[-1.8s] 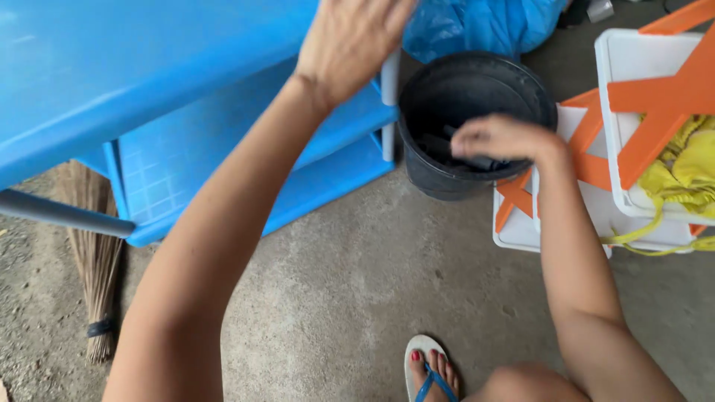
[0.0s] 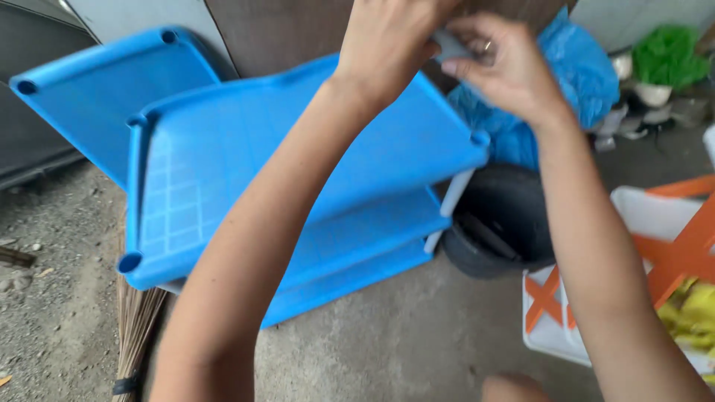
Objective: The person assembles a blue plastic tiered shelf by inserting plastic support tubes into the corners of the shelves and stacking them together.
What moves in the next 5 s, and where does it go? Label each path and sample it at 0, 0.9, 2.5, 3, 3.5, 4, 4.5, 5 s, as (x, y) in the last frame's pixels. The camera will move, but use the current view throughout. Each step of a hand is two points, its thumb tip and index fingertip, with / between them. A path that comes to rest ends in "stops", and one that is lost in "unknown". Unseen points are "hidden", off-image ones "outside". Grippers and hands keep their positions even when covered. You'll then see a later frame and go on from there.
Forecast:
blue plastic tiered shelf: (302, 190) (302, 190) (302, 190) (299, 186) (298, 196) (270, 198) (261, 232) (249, 240)
long gray plastic tube: (450, 47) outside (391, 8) (395, 15) (381, 32) (356, 57) (406, 122) (375, 201)
right hand: (446, 71)/(449, 31) outside (378, 3)/(382, 11) (376, 12)/(391, 29) (360, 39)/(373, 41) (358, 104)/(360, 113) (388, 182)/(384, 180) (365, 298)/(353, 303)

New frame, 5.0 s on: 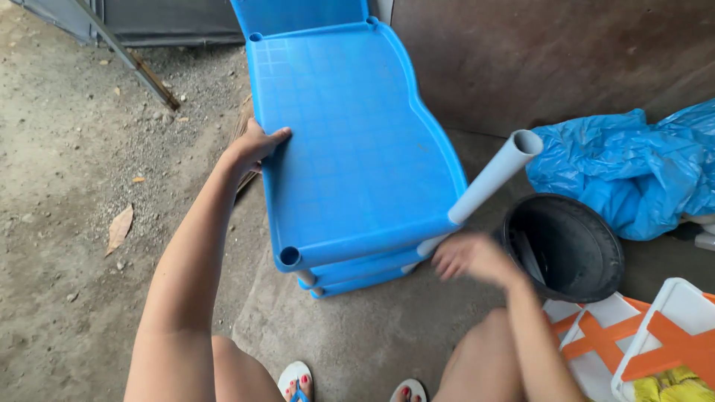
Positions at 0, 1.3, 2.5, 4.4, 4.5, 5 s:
blue plastic tiered shelf: (352, 162) (429, 107) (427, 121) (421, 152) stops
long gray plastic tube: (494, 179) hidden (262, 111) stops
long gray plastic tube: hidden hidden (532, 261) (689, 166) (688, 166) (683, 168)
left hand: (288, 132)/(261, 124) (455, 20)/(453, 10) (454, 189)/(478, 167) (614, 192)/(615, 171) (614, 192)/(615, 170) (605, 196)/(606, 173)
right hand: (447, 258)/(432, 258) (433, 125)/(427, 120) (515, 276)/(528, 273) unknown

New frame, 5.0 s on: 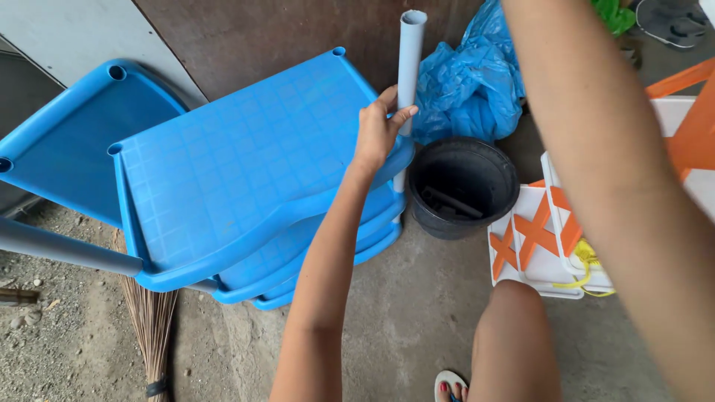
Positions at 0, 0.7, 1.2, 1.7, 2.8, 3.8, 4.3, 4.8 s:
blue plastic tiered shelf: (259, 184) (259, 184) (259, 184) (242, 147) (275, 144) (265, 132) stops
long gray plastic tube: (409, 71) (380, 80) (443, 59) stops
long gray plastic tube: hidden hidden (429, 187) (438, 95) (455, 18) outside outside outside
left hand: (414, 111)/(404, 91) (393, 117)/(366, 88) (371, 117)/(370, 91) (365, 116)/(362, 88) (401, 172)/(394, 149) outside outside outside

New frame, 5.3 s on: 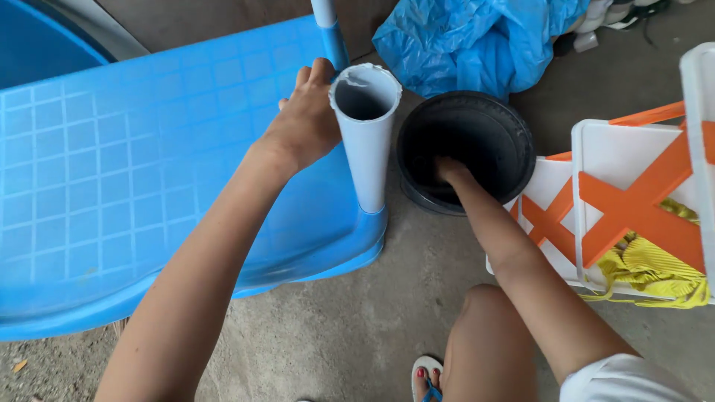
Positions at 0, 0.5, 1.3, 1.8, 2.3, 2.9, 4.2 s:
long gray plastic tube: hidden hidden (428, 174) (536, 124) hidden outside outside
left hand: (352, 125)/(354, 101) (373, 189)/(360, 180) (418, 186)/(416, 180) (530, 166)/(537, 133) unknown
right hand: (435, 170)/(436, 161) (445, 184)/(434, 174) (446, 194)/(436, 175) (496, 136)/(506, 111) unknown

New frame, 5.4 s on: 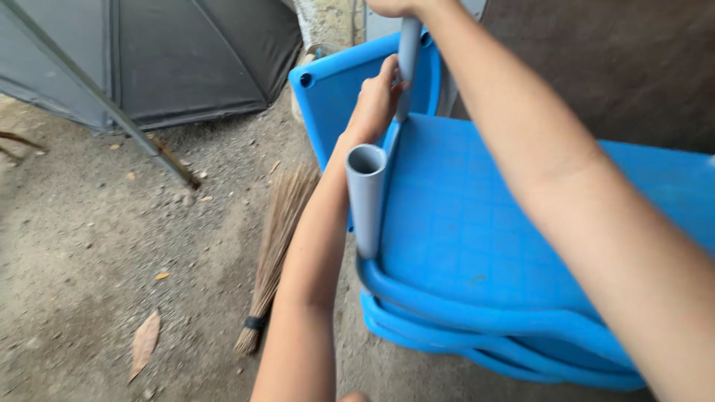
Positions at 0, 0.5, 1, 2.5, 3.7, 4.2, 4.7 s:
blue plastic tiered shelf: (514, 246) (514, 246) (514, 246) (558, 271) (582, 272) (608, 325) (557, 298)
long gray plastic tube: (407, 61) (392, 91) hidden hidden hidden hidden hidden
left hand: (400, 84)/(397, 58) (379, 114)/(389, 86) (306, 232)/(292, 209) (592, 287)/(676, 288) (638, 286)/outside (708, 366)/outside outside
right hand: (374, 22)/(390, 19) (419, 94)/(424, 70) (493, 225)/(494, 211) (644, 312)/(626, 296) (635, 298)/(625, 286) outside outside

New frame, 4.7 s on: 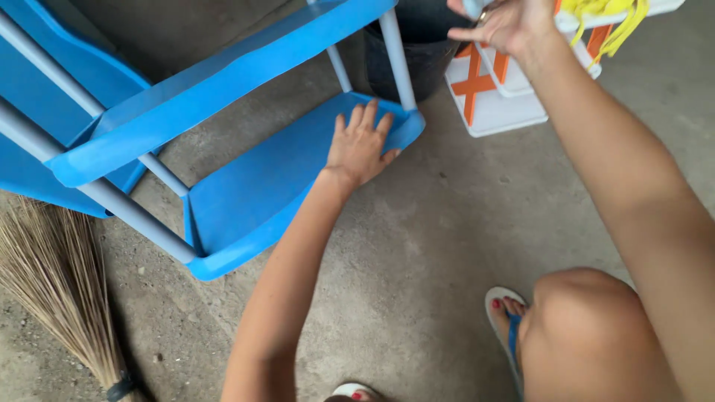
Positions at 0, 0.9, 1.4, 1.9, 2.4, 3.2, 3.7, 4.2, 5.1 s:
blue plastic tiered shelf: (235, 112) (262, 101) (277, 101) (262, 106) (268, 104) (285, 98) (294, 98) (287, 100) (261, 98)
short gray plastic foot tube: (475, 8) (453, 113) (419, 149) (419, 134) (415, 143) (410, 141) (406, 156) (406, 153) (422, 126)
left hand: (396, 154)/(388, 114) (391, 147)/(393, 113) (389, 142)/(392, 114) (386, 144)/(389, 117) (390, 147)/(394, 118) (402, 59)/(401, 74) (408, 58)/(404, 70) (399, 62)/(399, 77) (405, 77)/(386, 77)
right hand: outside (459, 134)/(449, 111) (414, 160)/(414, 149) (406, 140)/(410, 121) (420, 133)/(407, 142) (400, 151)/(402, 145) (447, 154)/(416, 144) (442, 150)/(418, 136) (420, 57)/(421, 64)

